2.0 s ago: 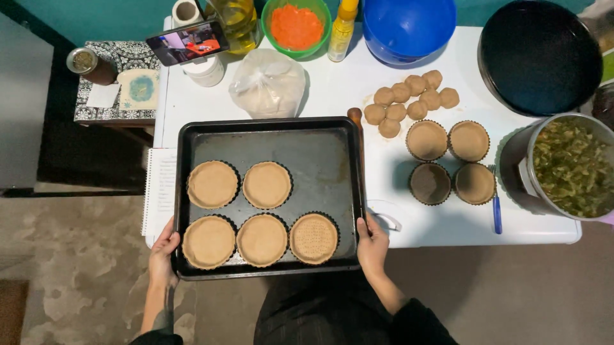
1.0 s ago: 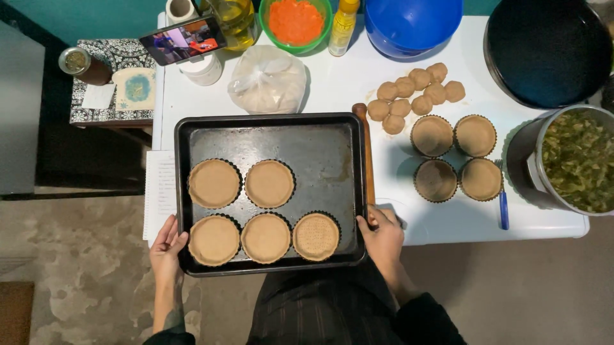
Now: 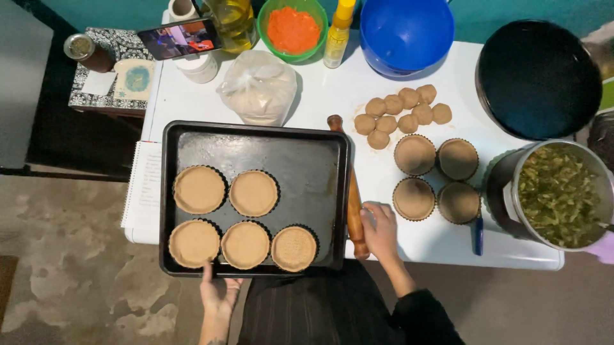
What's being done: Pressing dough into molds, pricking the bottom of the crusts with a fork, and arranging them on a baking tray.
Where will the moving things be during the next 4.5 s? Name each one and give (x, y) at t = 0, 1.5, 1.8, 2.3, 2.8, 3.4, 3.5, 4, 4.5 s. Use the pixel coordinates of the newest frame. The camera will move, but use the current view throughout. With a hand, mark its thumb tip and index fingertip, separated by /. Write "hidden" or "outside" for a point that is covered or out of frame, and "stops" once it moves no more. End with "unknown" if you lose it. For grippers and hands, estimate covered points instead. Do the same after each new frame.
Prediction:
black rectangular baking tray: (254, 199) (264, 222) (268, 228) (260, 197) (261, 191) (257, 185) (255, 185) (255, 183) (259, 180)
clear plastic bag of flour: (258, 89) (240, 83) (237, 74) (245, 70) stops
left hand: (206, 263)/(223, 256) (248, 293)/(255, 294) (247, 294)/(252, 290) (242, 272)/(246, 267) (236, 262)/(238, 256) (232, 258)/(231, 249) (231, 258)/(232, 250) (229, 255)/(232, 251) (228, 253)/(230, 250)
right hand: (362, 213)/(365, 204) (239, 60)/(240, 46) (254, 72)/(261, 56) (258, 121)/(279, 130) (346, 163)/(348, 168) (345, 202)/(329, 207) (346, 200)/(332, 206) (343, 179)/(326, 187) (353, 191)/(349, 193)

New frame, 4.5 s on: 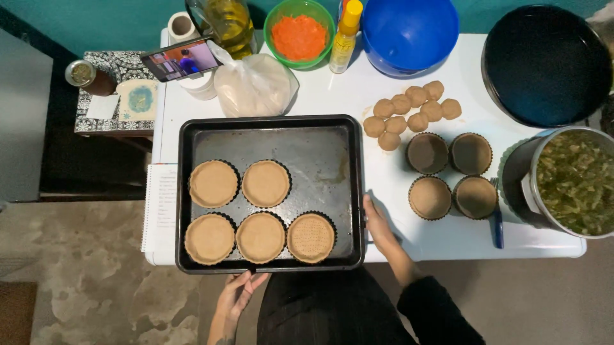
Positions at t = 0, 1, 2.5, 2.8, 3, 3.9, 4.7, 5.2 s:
fluted tart mold with dough: (430, 197) (340, 187) (304, 183) stops
fluted tart mold with dough: (427, 153) (427, 153) (284, 137) (289, 140) stops
fluted tart mold with dough: (471, 153) (471, 153) (471, 153) (471, 153) (471, 153) (253, 127) (209, 142) (225, 145)
left hand: (248, 271)/(250, 268) (260, 240)/(245, 223) (272, 178)/(260, 158) (273, 176)/(256, 154) (276, 172)/(260, 150) (221, 179)/(208, 160) (201, 172)/(198, 166) (212, 162)/(208, 149)
right hand: (367, 196)/(362, 198) (342, 216)/(345, 159) (272, 165)/(292, 110) (278, 161)/(303, 113) (331, 139)/(361, 107) (262, 161)/(255, 99) (234, 167)/(195, 125) (235, 174)/(238, 115)

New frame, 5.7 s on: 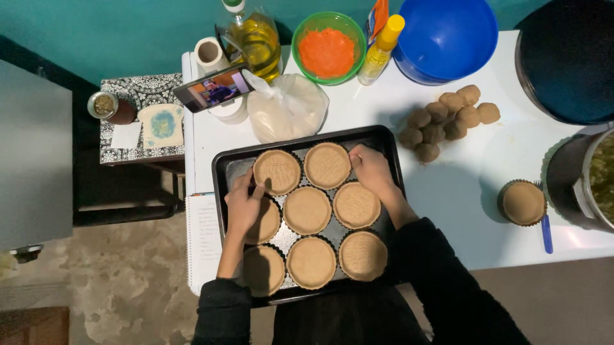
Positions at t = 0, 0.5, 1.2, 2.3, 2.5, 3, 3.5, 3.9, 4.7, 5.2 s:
blue-handled fork: (545, 223) (545, 223) (545, 223) (554, 215) (591, 236) (371, 214) (279, 219) (284, 221) (287, 230) (291, 239)
fluted tart mold with dough: (357, 205) (357, 204) (348, 195) stops
left hand: (262, 184)/(250, 167) (263, 182)/(249, 167) (270, 252)/(235, 207) (275, 247)/(240, 219) (253, 254)/(220, 234) (223, 234)/(226, 223) (219, 227)/(219, 214) (224, 228)/(226, 216) (219, 223)/(220, 212) (217, 224)/(218, 212)
right hand: (352, 156)/(354, 155) (374, 187)/(372, 184) (385, 212)/(383, 198) (551, 225)/(558, 226) (599, 228)/(599, 233) (379, 207)/(376, 206) (288, 222)/(289, 214) (290, 226)/(294, 216) (292, 236)/(296, 230) (298, 244)/(301, 238)

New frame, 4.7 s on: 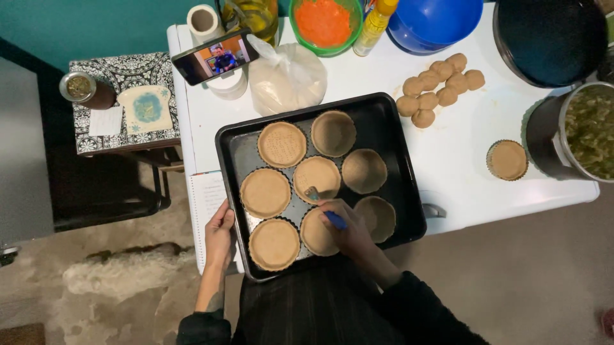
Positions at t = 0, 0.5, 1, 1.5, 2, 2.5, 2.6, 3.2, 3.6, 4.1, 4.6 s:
blue-handled fork: (326, 209) (332, 219) (323, 192) (327, 199) (342, 211) (345, 189) (340, 188) (343, 200) (350, 205) (354, 194) (341, 180)
right hand: (321, 217)/(324, 211) (328, 224)/(331, 218) (322, 194)/(323, 188) (324, 203)/(329, 197) (335, 215)/(338, 209) (335, 191)/(337, 186) (332, 191)/(334, 186) (337, 203)/(340, 196) (341, 210)/(344, 203) (343, 199)/(346, 194) (334, 186)/(338, 180)

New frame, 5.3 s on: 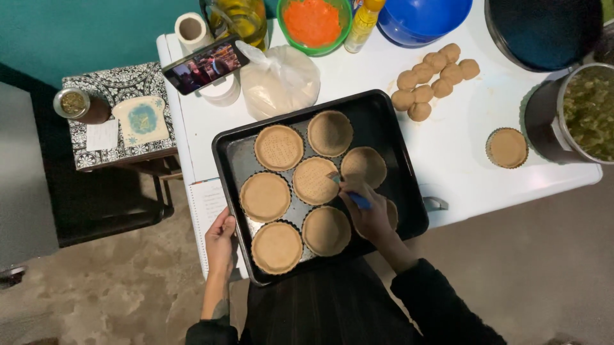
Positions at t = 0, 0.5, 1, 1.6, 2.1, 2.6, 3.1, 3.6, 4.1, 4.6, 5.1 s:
blue-handled fork: (348, 191) (349, 196) (349, 211) (291, 214) (263, 218) (266, 219) (272, 221) (279, 222) (289, 226) (273, 201) (278, 207)
left hand: (233, 217)/(230, 207) (233, 217)/(232, 208) (237, 218)/(233, 209) (237, 219)/(237, 209) (242, 218)/(240, 209) (269, 226)/(237, 190) stops
right hand: (342, 195)/(345, 189) (343, 202)/(347, 196) (342, 213)/(346, 207) (285, 221)/(290, 215) (258, 223)/(260, 218) (260, 227)/(264, 220) (266, 230)/(271, 224) (271, 230)/(275, 226) (284, 233)/(286, 228) (266, 207)/(267, 202) (273, 215)/(274, 210)

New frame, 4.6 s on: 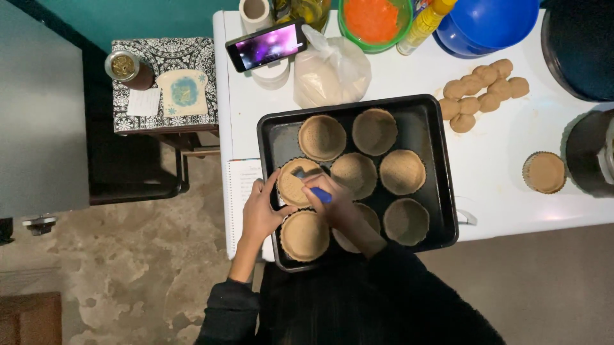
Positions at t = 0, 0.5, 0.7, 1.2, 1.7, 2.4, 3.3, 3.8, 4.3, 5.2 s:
blue-handled fork: (313, 186) (316, 193) (319, 195) (322, 203) (331, 199) (326, 184) (332, 203) (335, 183) (338, 203) (319, 253)
left hand: (296, 211)/(277, 169) (297, 211)/(277, 169) (297, 211)/(277, 169) (295, 211)/(275, 168) (297, 211)/(275, 168) (298, 210)/(277, 167) (298, 209)/(277, 167) (299, 210)/(277, 169) (297, 211)/(277, 169) (311, 257)/(292, 211)
right hand: (305, 191)/(307, 186) (310, 200)/(311, 195) (311, 201)/(314, 197) (317, 207)/(320, 203) (323, 202)/(326, 198) (318, 189)/(322, 187) (326, 203)/(331, 199) (327, 184)/(329, 182) (330, 202)/(335, 198) (311, 257)/(316, 251)

